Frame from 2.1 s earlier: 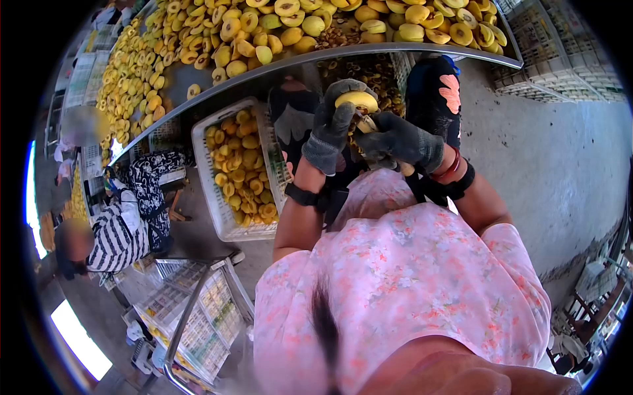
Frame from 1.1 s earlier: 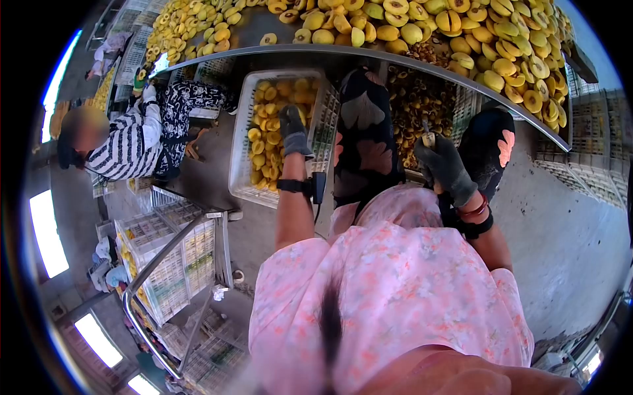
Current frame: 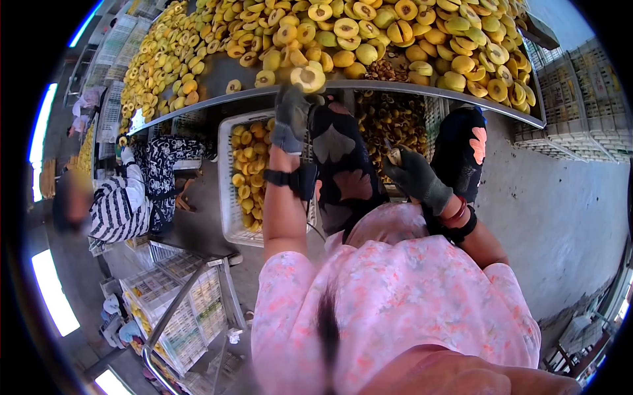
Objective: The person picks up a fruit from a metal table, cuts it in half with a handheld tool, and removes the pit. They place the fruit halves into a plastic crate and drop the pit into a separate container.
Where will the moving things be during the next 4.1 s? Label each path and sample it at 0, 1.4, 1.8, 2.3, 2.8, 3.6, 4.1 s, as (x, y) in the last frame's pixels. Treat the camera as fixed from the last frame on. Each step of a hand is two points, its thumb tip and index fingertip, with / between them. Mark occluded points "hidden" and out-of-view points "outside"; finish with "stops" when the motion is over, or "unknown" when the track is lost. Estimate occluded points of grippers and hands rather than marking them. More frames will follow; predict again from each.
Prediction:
wooden-handled pitting tool: (394, 155) (404, 146) (400, 151) (402, 168) (394, 153) (405, 140) (395, 165)
yellow peach half: (308, 78) (399, 128) (405, 133) (410, 148) (379, 125) (395, 129) (397, 142)
left hand: (300, 86)/(307, 72) (383, 124)/(396, 110) (387, 122)/(404, 116) (404, 133)/(414, 134) (350, 105)/(380, 105) (383, 124)/(394, 111) (382, 131)/(397, 124)
right hand: (386, 166)/(392, 164) (392, 159)/(396, 149) (391, 163)/(390, 155) (391, 183)/(390, 181) (386, 168)/(386, 151) (390, 158)/(400, 146) (388, 179)/(386, 176)

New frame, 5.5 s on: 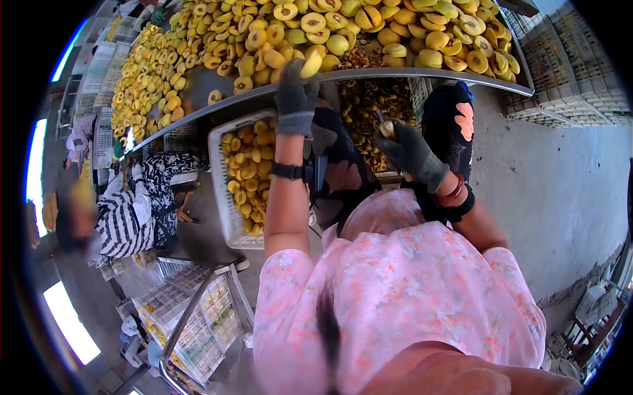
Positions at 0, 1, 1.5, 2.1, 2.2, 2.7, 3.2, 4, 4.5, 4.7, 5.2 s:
wooden-handled pitting tool: (386, 128) (389, 135) (384, 146) (382, 153) (382, 155) (378, 161) (370, 155) (379, 132) (382, 123) (394, 125) (394, 121)
pale greenish-yellow peach half: (312, 65) (372, 121) (372, 130) (376, 132) (379, 134) (379, 142) (327, 117) (333, 105) (359, 108) (339, 102) hidden
left hand: (317, 75)/(302, 63) (352, 119)/(367, 99) (344, 114)/(374, 108) (359, 119)/(376, 118) (364, 121)/(380, 121) (378, 135)/(381, 131) (283, 106)/(330, 99) (297, 100)/(330, 88) (337, 100)/(356, 94) (314, 99)/(333, 86) (246, 111)/(235, 111)
right hand: (379, 152)/(383, 150) (384, 144)/(392, 135) (378, 167)/(375, 158) (375, 171)/(376, 173) (376, 174)/(377, 176) (374, 179)/(377, 182) (365, 171)/(364, 170) (377, 146)/(381, 133) (381, 140)/(380, 124) (397, 135)/(398, 130) (385, 135)/(390, 121)

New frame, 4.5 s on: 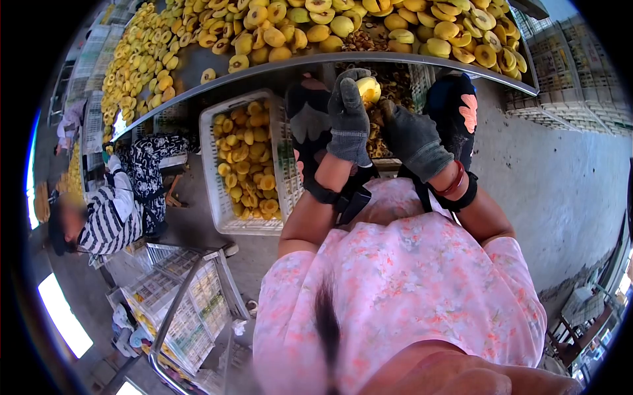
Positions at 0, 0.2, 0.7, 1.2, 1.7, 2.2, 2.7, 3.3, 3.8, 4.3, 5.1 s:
wooden-handled pitting tool: (388, 109) (400, 112) (400, 108) (397, 110) (405, 84) (413, 99) (400, 113) (395, 126) (391, 141) (384, 139) (401, 103)
pale greenish-yellow peach half: (367, 91) (346, 83) hidden hidden hidden hidden hidden hidden hidden hidden hidden
yellow peach half: hidden hidden hidden hidden (375, 82) (379, 87) (386, 92) (391, 107) (394, 122) (389, 121) hidden
left hand: (345, 81)/(365, 77) (321, 78)/(340, 67) (242, 90)/(230, 89) (310, 42)/(294, 42) (375, 96)/(362, 70) (393, 105)/(370, 69) (381, 108)/(382, 77) (370, 99)/(392, 90) (379, 103)/(401, 112) (383, 95)/(394, 110) (238, 109)/(227, 111)
right hand: (385, 127)/(386, 110) (402, 122)/(404, 118) (390, 122)/(396, 108) (387, 125)/(393, 116) (394, 83)/(388, 87) (400, 106)/(401, 100) (387, 127)/(387, 128) (384, 142)/(381, 140) (385, 158)/(380, 155) (379, 155)/(376, 150) (392, 120)/(402, 119)

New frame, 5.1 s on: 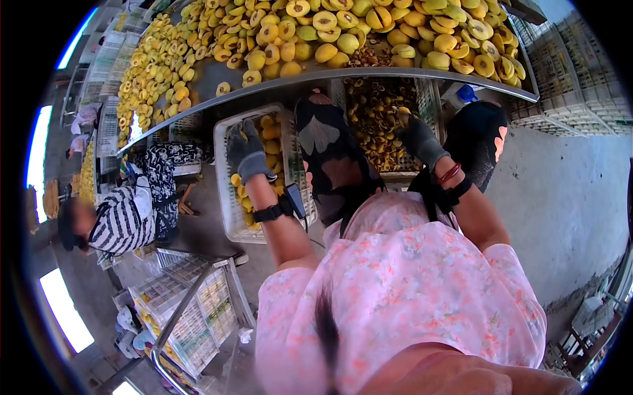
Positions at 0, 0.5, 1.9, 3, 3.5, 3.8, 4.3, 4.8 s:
wooden-handled pitting tool: (404, 116) (402, 119) (404, 121) (399, 131) (393, 137) (391, 141) (393, 152) (383, 146)
orange-yellow peach half: (325, 52) (329, 48) (388, 107) (386, 111) (385, 118) (386, 121) (388, 131) (382, 122)
left hand: (251, 120)/(241, 122) (342, 51)/(321, 43) (382, 106)/(381, 91) (382, 121)/(377, 98) (387, 131)/(380, 106) (382, 129)/(383, 109) (393, 136)/(396, 119) (366, 104)/(381, 108)
right hand: (396, 132)/(405, 131) (398, 128)/(404, 124) (393, 131)/(391, 130) (389, 145)/(385, 142) (385, 153)/(383, 142) (382, 160)/(379, 152) (389, 168)/(391, 170) (378, 165)/(379, 156)

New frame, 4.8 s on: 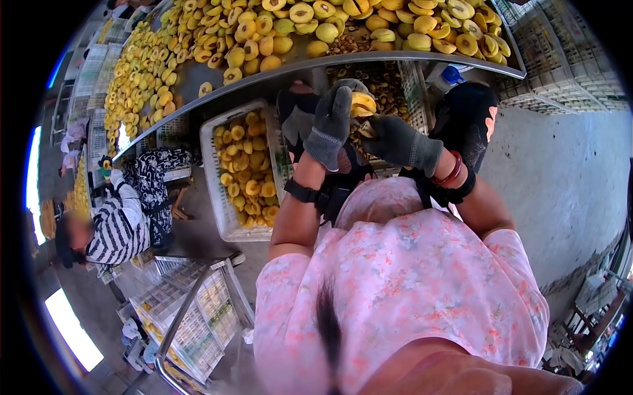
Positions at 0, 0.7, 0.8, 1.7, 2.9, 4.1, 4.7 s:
wooden-handled pitting tool: (366, 128) (394, 100) (396, 97) (380, 105) (377, 98) (378, 111) (370, 114)
yellow peach half: (316, 48) (316, 48) (316, 48) (307, 39) (363, 75) (369, 88) (368, 86)
left hand: (344, 87)/(361, 91) (228, 108)/(221, 113) (225, 104)/(213, 108) (316, 42)/(298, 34) (356, 81)/(354, 64) (362, 89)/(366, 77) (352, 81)/(365, 77)
right hand: (361, 148)/(363, 139) (384, 112)/(391, 103) (386, 109)/(391, 105) (376, 113)/(380, 111) (372, 112)/(369, 99) (372, 128)/(370, 130) (366, 133)/(368, 134)

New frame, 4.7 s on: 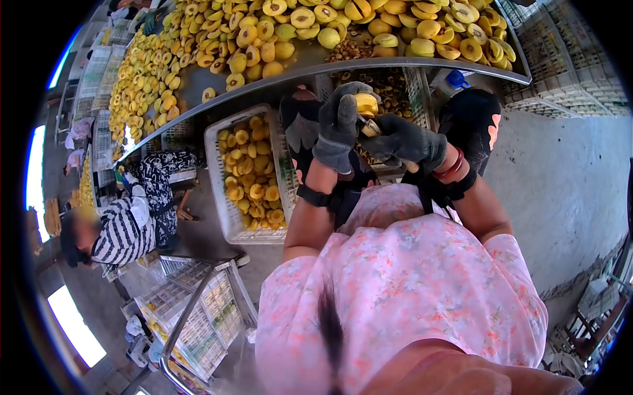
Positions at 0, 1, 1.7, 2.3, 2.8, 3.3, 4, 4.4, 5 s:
wooden-handled pitting tool: (370, 127) (381, 116) (391, 107) (386, 104) (380, 115) (378, 118) (376, 124) (372, 129) (370, 138)
greenish-yellow peach half: (328, 38) (332, 35) (332, 36) (360, 88) (356, 95) (359, 101) (364, 104) (359, 109) (362, 119)
left hand: (350, 96)/(365, 89) (340, 40)/(321, 27) (328, 33)/(325, 30) (358, 109)/(350, 70) (359, 99)/(343, 82) (364, 107)/(355, 87) (370, 112)/(364, 91) (367, 117)/(359, 96) (367, 128)/(365, 105)
right hand: (366, 147)/(368, 147) (374, 123)/(382, 127) (382, 117)/(386, 112) (373, 114)/(374, 112) (370, 126)/(371, 117) (368, 131)/(367, 126) (363, 135)/(363, 132) (362, 144)/(363, 145) (362, 156)/(362, 154)

